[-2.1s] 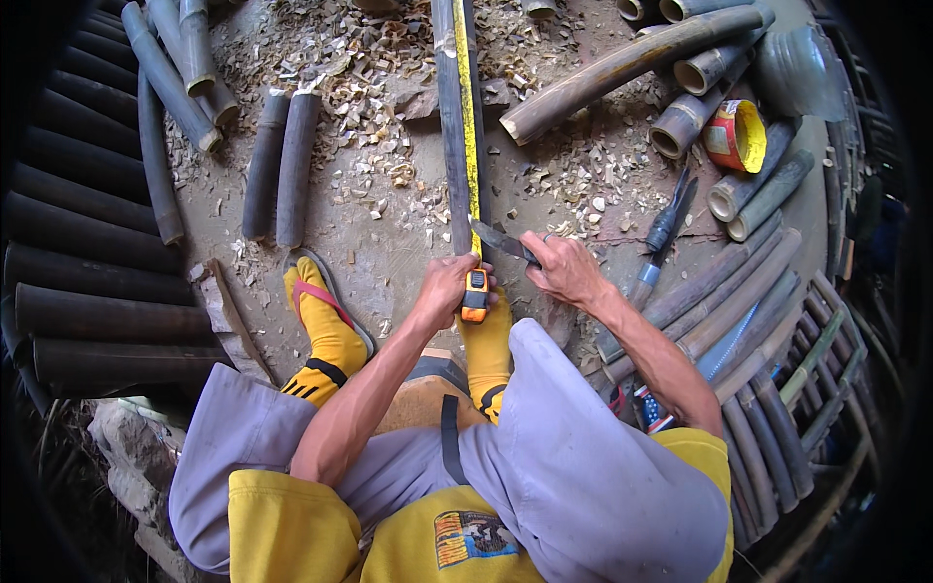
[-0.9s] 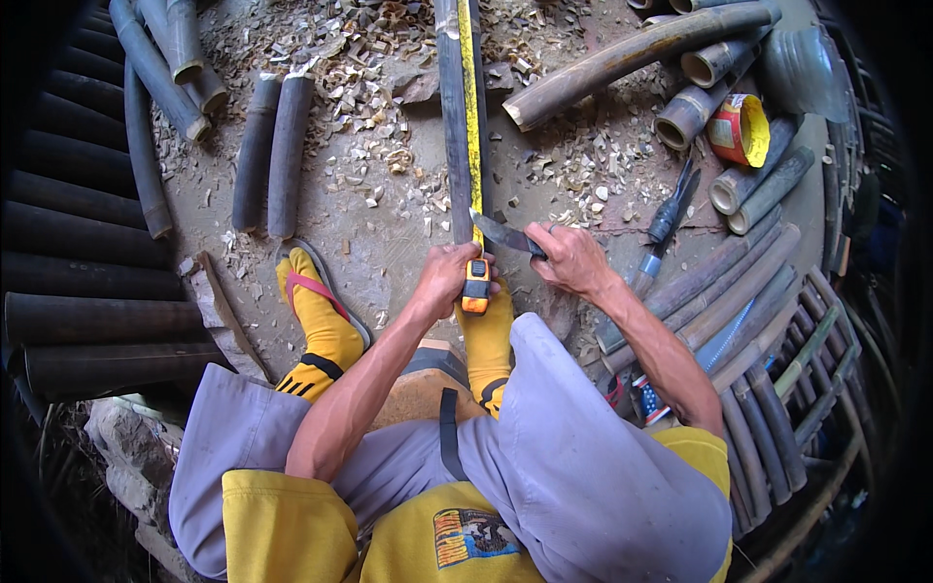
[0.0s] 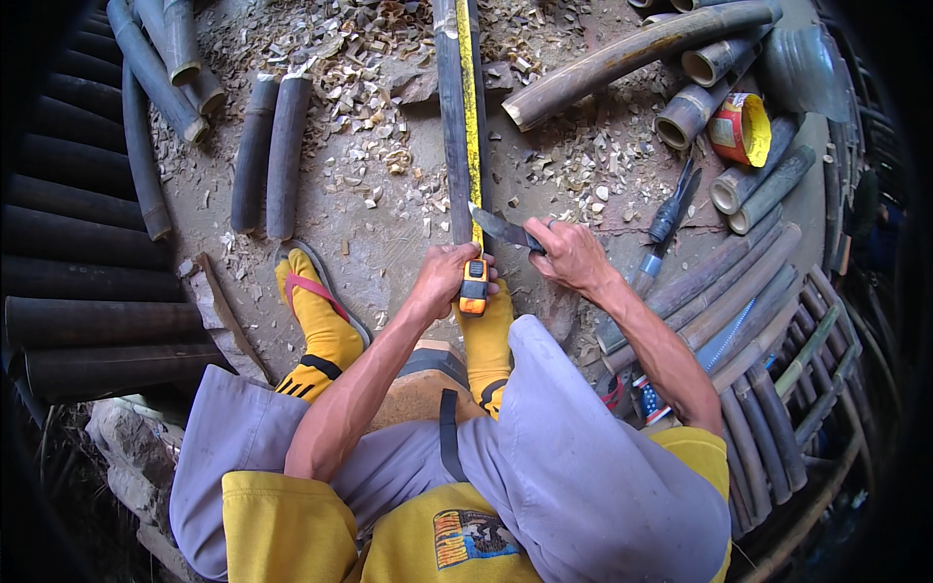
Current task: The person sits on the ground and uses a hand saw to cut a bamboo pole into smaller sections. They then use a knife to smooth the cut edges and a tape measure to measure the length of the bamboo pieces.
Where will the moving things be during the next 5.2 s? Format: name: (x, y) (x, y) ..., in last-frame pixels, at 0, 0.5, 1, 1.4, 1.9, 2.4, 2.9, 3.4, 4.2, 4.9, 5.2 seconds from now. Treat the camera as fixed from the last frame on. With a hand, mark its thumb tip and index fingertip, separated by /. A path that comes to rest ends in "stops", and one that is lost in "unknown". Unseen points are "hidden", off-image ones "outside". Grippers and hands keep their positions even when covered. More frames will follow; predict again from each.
orange and black tape measure: (474, 286) (473, 286) (475, 287) (478, 307) (385, 281) (355, 260) stops
short knife with black wrapped handle: (522, 238) (522, 235) (524, 229) (558, 237) (630, 187) (631, 199) stops
long machete: (665, 233) (665, 233) (665, 233) (665, 233) (665, 233) (665, 233) (676, 219) (671, 227) (657, 225) (634, 213) (592, 165)
short gray-brown bamboo tube: (287, 157) (287, 157) (287, 157) (287, 157) (287, 157) (287, 157) (286, 137) (330, 160) (449, 202) (498, 244) (513, 238)
left hand: (474, 242)/(488, 261) (473, 242)/(489, 262) (476, 242)/(486, 262) (478, 258)/(488, 273) (379, 236)/(373, 230) (270, 184)/(241, 173) (284, 181)/(255, 166) (341, 188)/(340, 186) (422, 146)/(375, 84) (474, 223)/(424, 179) (495, 221)/(455, 169)
right hand: (536, 251)/(532, 229) (536, 249)/(532, 227) (533, 245)/(533, 224) (560, 243)/(561, 224) (612, 196)/(635, 185) (625, 229)/(637, 213) (639, 261)/(657, 247) (635, 276)/(663, 265) (592, 278)/(606, 272) (584, 271)/(605, 261) (598, 234)/(618, 216)

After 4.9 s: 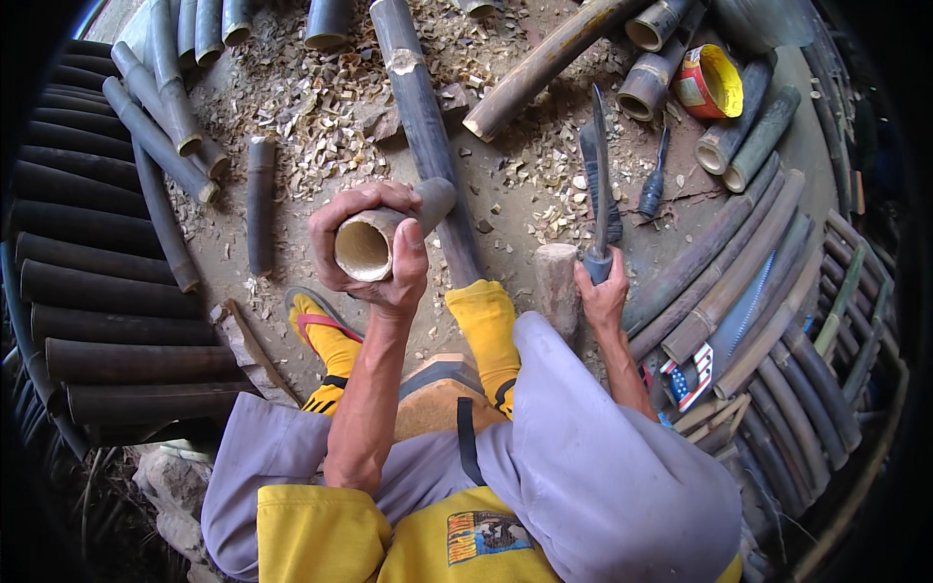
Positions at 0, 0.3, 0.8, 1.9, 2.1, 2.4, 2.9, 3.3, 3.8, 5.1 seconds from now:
long machete: (601, 189) (541, 153) (530, 151) (556, 212) (550, 185) (494, 172) (523, 201) (694, 164) (761, 116) (437, 107)
short gray-brown bamboo tube: (401, 224) (416, 218) (398, 215) (362, 228) (358, 220) (365, 186) (362, 199) (280, 194) (219, 255) (219, 255)
left hand: (410, 221)/(364, 194) (429, 216)/(388, 182) (406, 215)/(367, 185) (397, 218)/(365, 185) (398, 222)/(362, 188) (408, 239)/(365, 194) (402, 221)/(362, 190) (289, 194)/(265, 154) (272, 218)/(252, 194) (459, 214)/(464, 214)
right hand: (579, 262)/(599, 248) (583, 223)/(597, 200) (591, 215)/(597, 190) (628, 237)/(636, 213) (625, 228)/(630, 202) (590, 190)/(589, 165) (607, 219)/(603, 194) (700, 225)/(713, 209) (745, 149)/(756, 133) (529, 298)/(551, 247)

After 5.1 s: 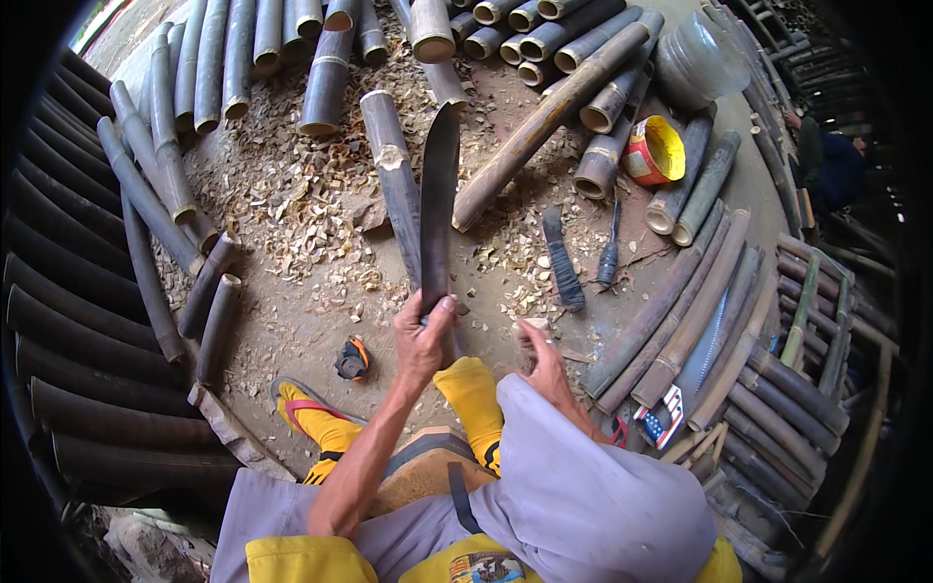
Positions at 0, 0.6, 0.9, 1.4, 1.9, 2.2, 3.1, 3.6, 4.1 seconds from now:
long machete: (437, 211) (565, 253) (593, 274) (589, 288) (592, 287) (594, 285) (599, 283) (598, 285) (627, 312)
left hand: (447, 301)/(450, 300) (452, 317)/(445, 299) (410, 326)/(407, 317) (417, 332)/(414, 321) (417, 334)/(416, 325) (414, 331)/(412, 323) (200, 326)/(181, 311) (210, 331)/(190, 319) (182, 265)/(165, 249)
right hand: (508, 371)/(524, 324) (539, 354)/(552, 338) (571, 352)/(588, 339) (574, 364)/(593, 346) (573, 363)/(597, 347) (580, 363)/(599, 347) (595, 360)/(608, 349) (590, 360)/(608, 344) (570, 366)/(588, 353)

